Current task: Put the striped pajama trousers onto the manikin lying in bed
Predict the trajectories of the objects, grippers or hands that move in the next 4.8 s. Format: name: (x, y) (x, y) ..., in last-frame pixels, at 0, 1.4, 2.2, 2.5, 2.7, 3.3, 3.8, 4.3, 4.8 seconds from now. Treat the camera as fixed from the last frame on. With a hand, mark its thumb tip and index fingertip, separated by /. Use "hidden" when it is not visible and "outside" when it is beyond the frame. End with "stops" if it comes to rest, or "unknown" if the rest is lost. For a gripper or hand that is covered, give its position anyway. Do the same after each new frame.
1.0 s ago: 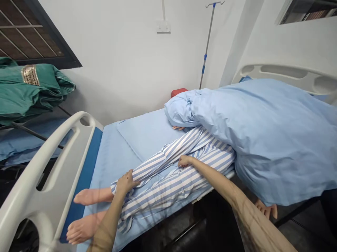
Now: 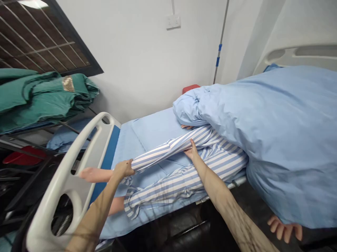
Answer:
manikin with bare feet: (176, 146) (174, 131) (174, 145) (177, 130) (181, 119) (180, 123) (174, 147) (174, 145) (183, 119)
blue and white striped pajama trousers: (184, 165) (185, 156) (184, 163) (188, 173) (191, 174) (188, 174) (183, 173) (185, 175) (192, 171)
left hand: (132, 172)/(133, 163) (140, 166)/(139, 158) (132, 175)/(132, 163) (145, 166)/(143, 158) (159, 158)/(156, 152) (151, 161)/(148, 154) (128, 173)/(130, 163) (133, 175)/(134, 165) (162, 161)/(157, 155)
right hand: (189, 140)/(184, 142) (196, 128)/(191, 128) (191, 136)/(189, 137) (198, 126)/(192, 128) (202, 119)/(194, 122) (200, 122)/(192, 124) (192, 138)/(189, 140) (192, 136)/(189, 138) (202, 121)/(194, 122)

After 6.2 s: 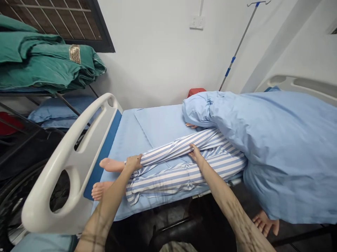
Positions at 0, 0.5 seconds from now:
left hand: (140, 164)/(141, 157) (146, 191)/(149, 177)
right hand: (190, 145)/(191, 145) (189, 156)/(190, 155)

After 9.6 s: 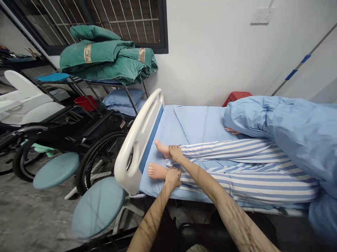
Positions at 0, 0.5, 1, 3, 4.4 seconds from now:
blue and white striped pajama trousers: (234, 169) (232, 171) (229, 169) (225, 170) (229, 168)
left hand: (178, 181)/(181, 173) (178, 181)/(181, 173) (177, 178)/(180, 172) (175, 153)/(174, 149) (185, 155)/(186, 145)
right hand: (164, 152)/(172, 150) (165, 149)/(175, 147) (181, 164)/(181, 153) (196, 173)/(198, 171) (197, 172)/(197, 170)

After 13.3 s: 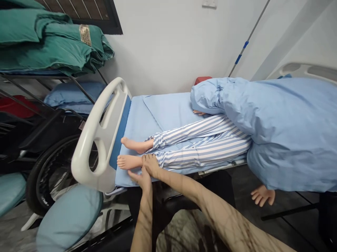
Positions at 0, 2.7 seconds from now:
left hand: (141, 166)/(129, 168) (128, 139)/(124, 143)
right hand: (143, 165)/(144, 158) (144, 153)/(143, 145)

